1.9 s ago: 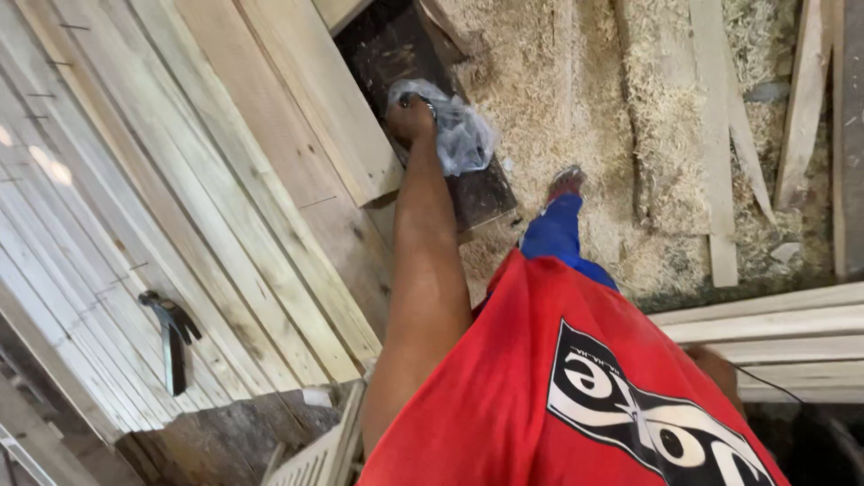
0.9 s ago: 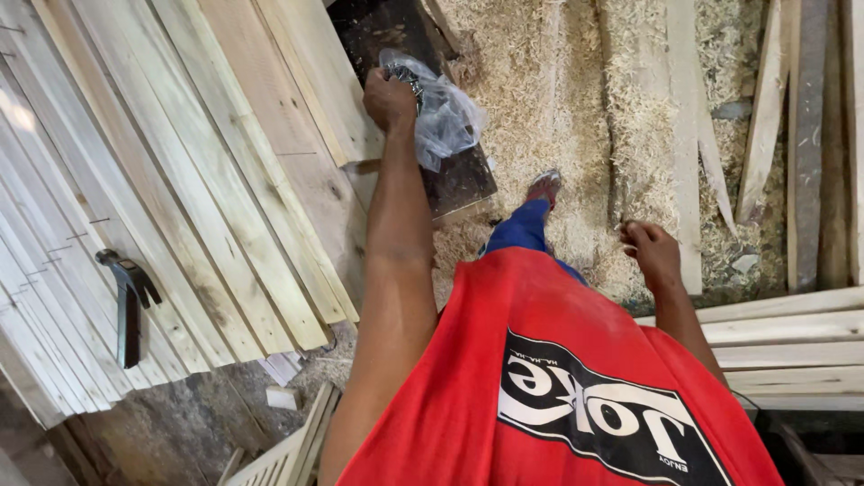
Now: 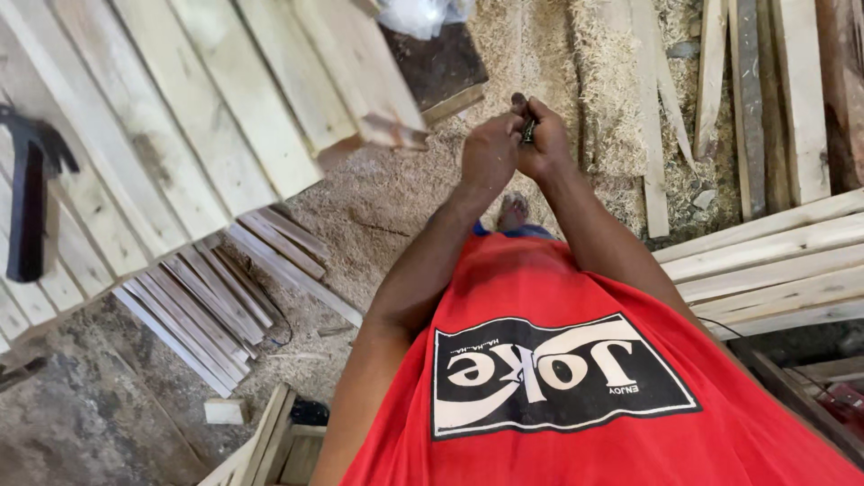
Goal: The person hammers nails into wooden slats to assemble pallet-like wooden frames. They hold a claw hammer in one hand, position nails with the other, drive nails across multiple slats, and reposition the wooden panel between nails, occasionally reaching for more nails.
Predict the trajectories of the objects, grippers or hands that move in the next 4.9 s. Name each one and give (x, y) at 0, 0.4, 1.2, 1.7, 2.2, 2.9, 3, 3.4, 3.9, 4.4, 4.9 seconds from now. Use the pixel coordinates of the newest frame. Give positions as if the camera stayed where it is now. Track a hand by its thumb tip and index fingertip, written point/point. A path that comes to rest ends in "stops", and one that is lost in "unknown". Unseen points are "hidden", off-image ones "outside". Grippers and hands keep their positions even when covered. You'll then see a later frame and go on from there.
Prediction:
claw hammer: (28, 182) (28, 182) (28, 182) (28, 182) (28, 182) (54, 180) (53, 180) outside outside outside (4, 15)
handful of nails: (525, 128) (446, 196) (212, 258) (110, 103) (82, 69) hidden hidden hidden hidden hidden (104, 78)
thin steel nail: hidden hidden hidden (29, 103) (19, 44) (62, 1) (66, 3) (70, 9) (64, 12) (39, 13) (26, 14)
left hand: (516, 134)/(522, 124) (444, 201)/(440, 190) (200, 263)/(197, 248) (19, 101)/(31, 100) (44, 55)/(63, 64) (70, 211)/(35, 201) (60, 206)/(36, 200) outside (12, 120)/outside (26, 116)/(6, 113) (69, 77)/(44, 59)
right hand: (532, 88)/(517, 95) (428, 172)/(416, 181) (198, 218)/(205, 248) (75, 76)/(88, 97) (52, 46)/(65, 47) (84, 9)/outside (87, 9)/outside (96, 14)/(96, 4) (90, 20)/(92, 9) (69, 12)/outside (96, 106)/(81, 73)

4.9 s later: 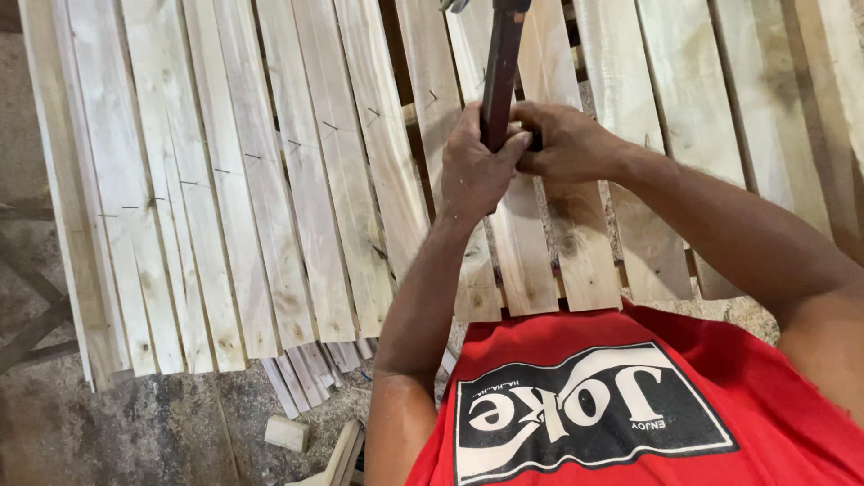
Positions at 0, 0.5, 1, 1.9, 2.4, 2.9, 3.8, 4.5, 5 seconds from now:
claw hammer: (501, 74) (502, 72) (465, 93) (511, 85) (492, 81) (567, 71) (537, 69) (530, 67) (518, 71)
handful of nails: (529, 138) (562, 128) (585, 37) hidden hidden (581, 161) hidden hidden (651, 30)
thin steel nail: hidden (530, 137) (548, 46) (545, 52) stops
thin steel nail: hidden hidden hidden hidden hidden hidden (580, 129) (584, 104) (621, 27)
left hand: (524, 135)/(501, 114) (526, 131)/(505, 119) (491, 142)/(475, 146) (508, 141)/(482, 137) (513, 135)/(489, 134) (577, 146)/(559, 108) (573, 119)/(552, 109) (575, 107)/(554, 100) (552, 119)/(531, 118)
right hand: (510, 160)/(500, 128) (538, 148)/(537, 134) (554, 50)/(556, 36) (552, 58)/(555, 49) (565, 35)/(561, 38) (594, 79)/(544, 143) (587, 138)/(584, 142) (595, 104)/(590, 109) (624, 33)/(628, 24)

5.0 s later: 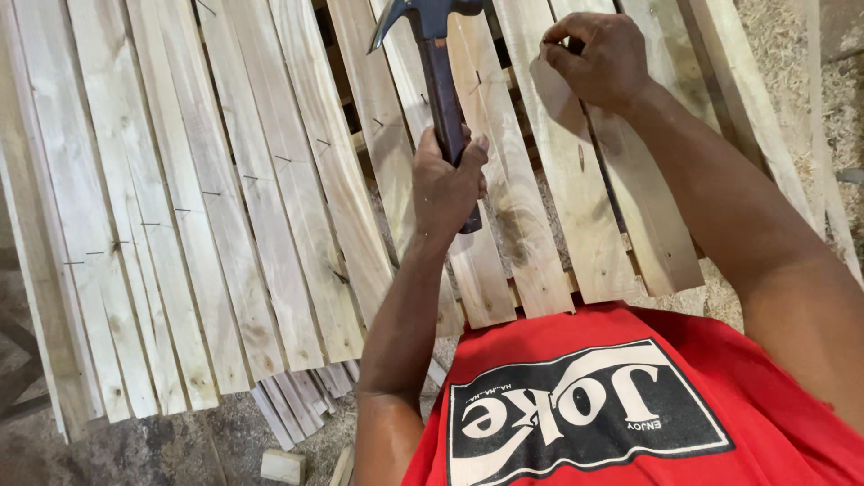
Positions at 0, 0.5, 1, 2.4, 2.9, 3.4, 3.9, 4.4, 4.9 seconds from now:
claw hammer: (443, 97) (481, 89) (503, 87) (479, 94) (452, 112) (474, 105) (541, 48) (490, 100) (327, 439)
handful of nails: (572, 47) (566, 59) (564, 61) (623, 85) hidden hidden hidden hidden hidden
thin steel nail: hidden hidden hidden (578, 83) (594, 9) (586, 19) (581, 25) (584, 23) hidden
left hand: (483, 137)/(466, 137) (494, 143)/(473, 143) (499, 144)/(475, 140) (509, 138)/(496, 132) (486, 158)/(471, 158) (499, 154)/(485, 155) (540, 109)/(511, 104) (500, 175)/(481, 174) (340, 415)/(351, 417)
right hand: (549, 52)/(552, 43) (547, 59)/(546, 53) (543, 62)/(545, 54) (588, 82)/(594, 77) (591, 15)/(597, 9) (584, 24)/(589, 14) (581, 33)/(585, 19) (584, 22)/(591, 9) (596, 68)/(612, 100)

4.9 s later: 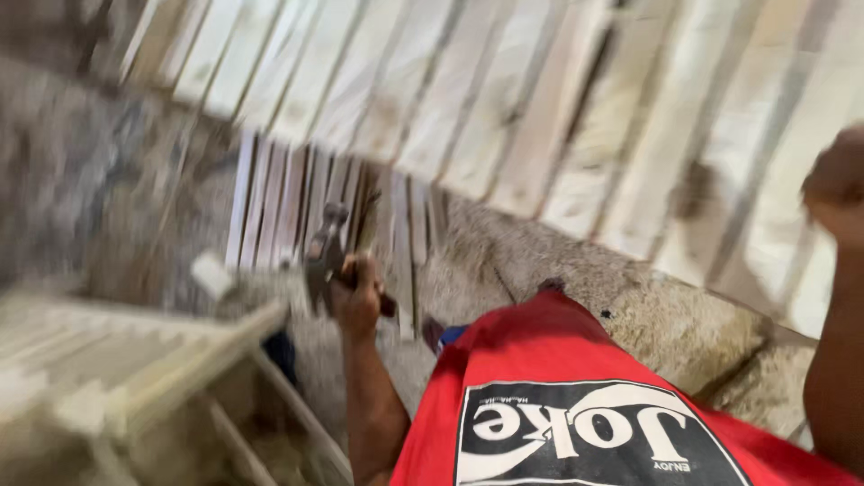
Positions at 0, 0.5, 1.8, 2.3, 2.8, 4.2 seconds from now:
claw hammer: (340, 270) (343, 396) hidden (100, 95) hidden outside
handful of nails: hidden (407, 268) (163, 114) (169, 35) outside outside
left hand: (367, 259)/(368, 270) (352, 394)/(358, 412) (124, 251)/(117, 267) (103, 104)/(99, 115) (145, 74)/(133, 88) outside
right hand: outside (402, 251)/(397, 257) (159, 89)/(153, 91) (175, 10)/(163, 11) outside outside

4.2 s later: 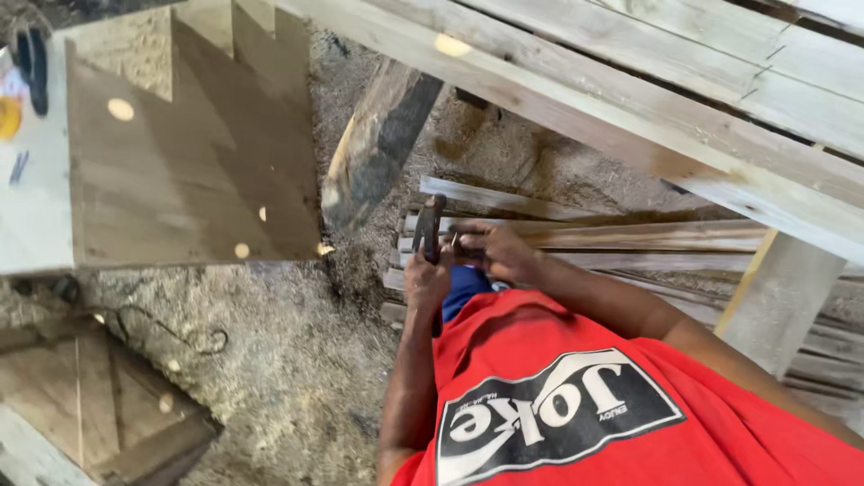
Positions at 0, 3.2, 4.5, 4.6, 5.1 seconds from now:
claw hammer: (431, 243) outside outside outside outside
left hand: (449, 247)/(443, 244) outside outside outside outside

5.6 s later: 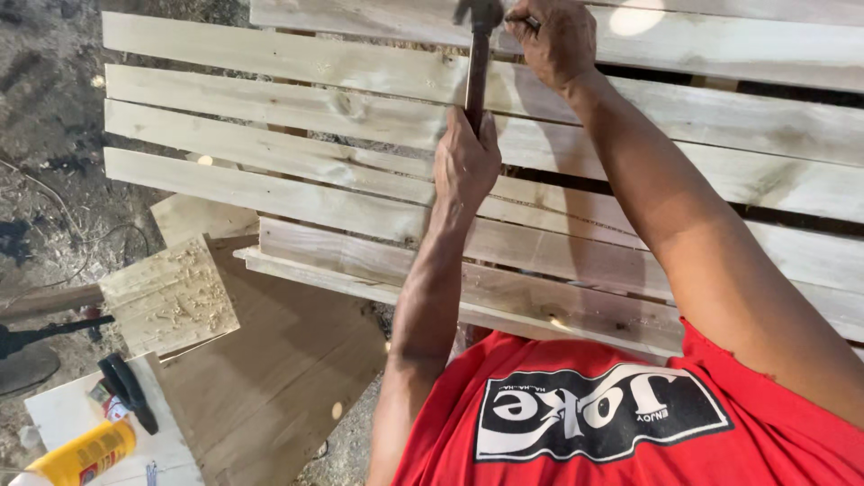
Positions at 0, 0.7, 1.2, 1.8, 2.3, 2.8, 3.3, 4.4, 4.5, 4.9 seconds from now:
claw hammer: (477, 78) (495, 118) (480, 132) (439, 195) (444, 181) (479, 120) (481, 130) (473, 165) (470, 178) (449, 222)
handful of nails: hidden (539, 170) hidden hidden hidden hidden hidden (572, 148) (569, 153) (562, 108)
thin steel nail: hidden hidden (507, 180) (519, 66) (504, 66) (516, 75) (527, 53) hidden hidden (506, 85)
left hand: (493, 115)/(472, 117) (519, 170)/(498, 160) (503, 187)/(489, 170) (465, 231)/(453, 229) (467, 215)/(457, 218) (486, 164)/(468, 160) (489, 171)/(469, 167) (483, 202)/(470, 203) (483, 211)/(471, 211) (468, 257)/(458, 263)
right hand: (506, 18)/(511, 11) (537, 155)/(527, 140) (519, 185)/(518, 168) (519, 75)/(522, 64) (499, 69)/(504, 62) (514, 77)/(514, 66) (528, 57)/(528, 48) (565, 133)/(566, 123) (564, 134)/(564, 127) (526, 115)/(533, 106)

